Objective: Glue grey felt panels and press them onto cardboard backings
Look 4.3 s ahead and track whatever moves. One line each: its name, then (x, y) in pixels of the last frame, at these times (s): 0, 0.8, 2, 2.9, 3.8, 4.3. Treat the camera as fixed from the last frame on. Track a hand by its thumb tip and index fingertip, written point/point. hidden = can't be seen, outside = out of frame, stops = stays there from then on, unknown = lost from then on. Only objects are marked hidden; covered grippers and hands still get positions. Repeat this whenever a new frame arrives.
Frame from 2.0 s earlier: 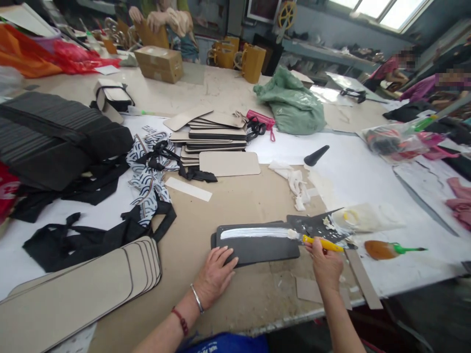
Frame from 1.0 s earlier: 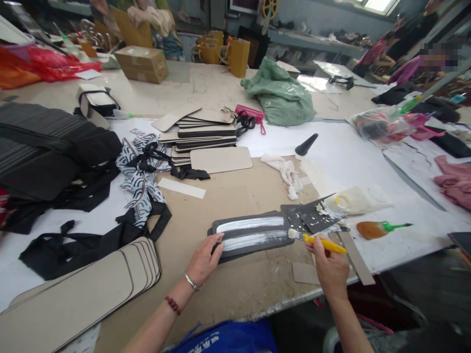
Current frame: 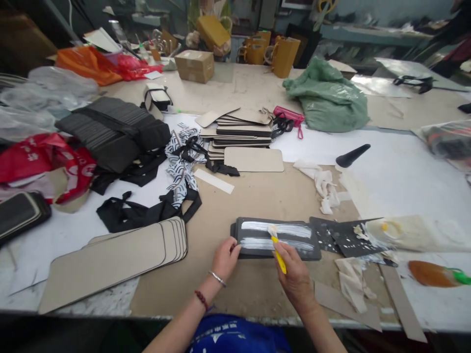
yellow-handled glue brush: (278, 251) (300, 257) (265, 262) hidden (317, 202) (325, 222)
grey felt panel: (275, 238) (275, 239) (275, 239) (277, 236) (265, 198) (270, 191)
left hand: (239, 247)/(237, 252) (239, 247)/(236, 252) (239, 250)/(240, 249) (240, 237)/(241, 236) (234, 203)/(234, 201) (236, 206)/(236, 202)
right hand: (280, 259)/(273, 244) (303, 260)/(300, 253) (270, 268)/(265, 260) unknown

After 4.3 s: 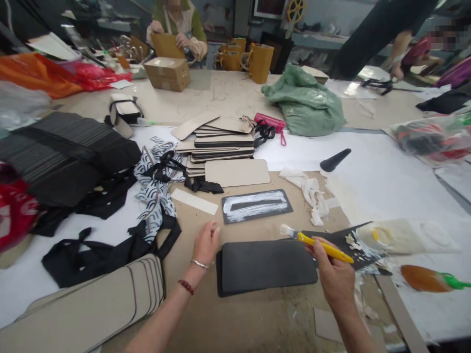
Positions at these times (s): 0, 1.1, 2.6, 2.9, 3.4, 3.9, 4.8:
yellow-handled glue brush: (316, 244) (332, 262) (363, 300) (342, 300) (244, 345) (235, 313) (315, 286)
left hand: (220, 231)/(219, 226) (232, 291)/(240, 282) (220, 286)/(236, 280) (226, 280)/(224, 270) (226, 275)/(221, 278) (224, 275)/(220, 277) (228, 277)/(226, 281)
right hand: (316, 244)/(314, 238) (334, 260)/(327, 261) (366, 301)/(361, 294) (340, 307)/(335, 292) (246, 352)/(237, 331) (242, 323)/(229, 309) (320, 294)/(310, 276)

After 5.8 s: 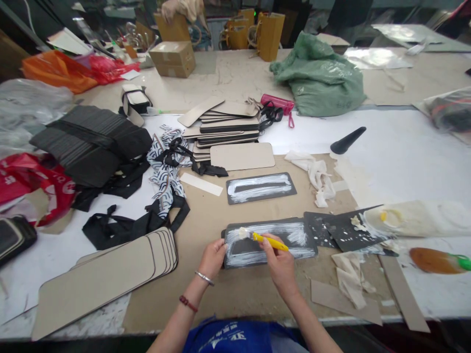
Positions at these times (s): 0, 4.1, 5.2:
yellow-handled glue brush: (263, 239) (453, 239) (414, 226)
grey felt panel: (268, 242) (286, 160) (286, 160)
right hand: (264, 241)/(261, 237) (462, 239)/(443, 234) (418, 230)/(406, 225)

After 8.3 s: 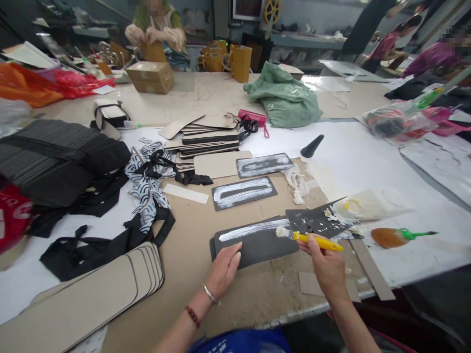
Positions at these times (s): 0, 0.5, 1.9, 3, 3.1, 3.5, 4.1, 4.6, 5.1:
yellow-handled glue brush: (309, 239) (245, 266) (257, 294) (233, 264) (225, 259) (247, 258) (292, 251) (308, 255) (290, 236)
left hand: (237, 255)/(242, 245) (227, 233)/(237, 238) (219, 267)/(233, 257) (219, 257)/(217, 263) (219, 257)/(217, 263) (218, 259)/(217, 264) (221, 261)/(219, 264) (223, 262)/(219, 263) (226, 263)/(220, 262)
right hand: (308, 237)/(305, 236) (248, 264)/(246, 263) (261, 298)/(253, 284) (238, 271)/(225, 259) (231, 268)/(218, 259) (252, 262)/(249, 257) (298, 251)/(293, 243) (303, 262)/(295, 250) (291, 240)/(282, 231)

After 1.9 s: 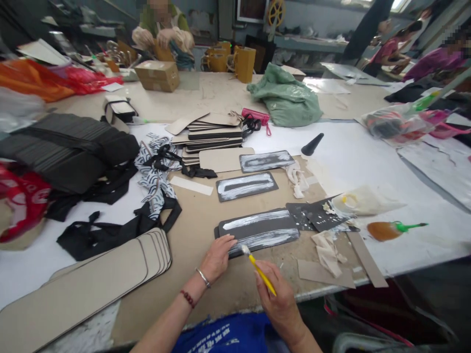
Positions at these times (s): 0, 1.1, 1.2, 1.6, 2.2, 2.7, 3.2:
yellow-handled glue brush: (259, 271) (237, 246) (229, 241) (250, 242) (291, 236) (306, 240) (289, 224)
left hand: (223, 252)/(236, 243) (223, 243)/(221, 248) stops
right hand: (262, 274)/(256, 262) (242, 252)/(230, 241) (236, 249)/(223, 241) (255, 244)/(251, 241) (296, 236)/(292, 230) (301, 246)/(294, 236) (291, 228)/(282, 219)

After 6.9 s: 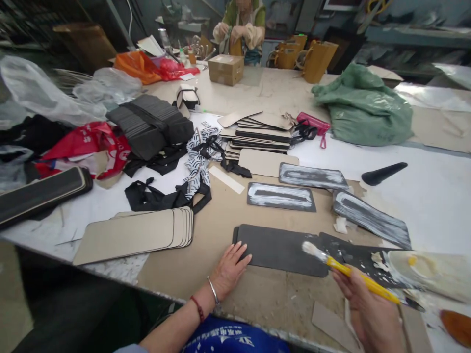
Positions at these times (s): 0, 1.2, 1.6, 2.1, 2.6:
yellow-handled glue brush: (346, 272) (349, 272) (259, 266) (349, 290) (332, 292)
left hand: (241, 266)/(252, 258) (243, 259)/(249, 248) (239, 237)/(245, 240) (243, 254)/(247, 246) (237, 245)/(237, 243)
right hand: (356, 274)/(352, 271) (351, 269)/(345, 266) (262, 267)/(259, 263) (351, 289)/(344, 289) (328, 295)/(324, 283)

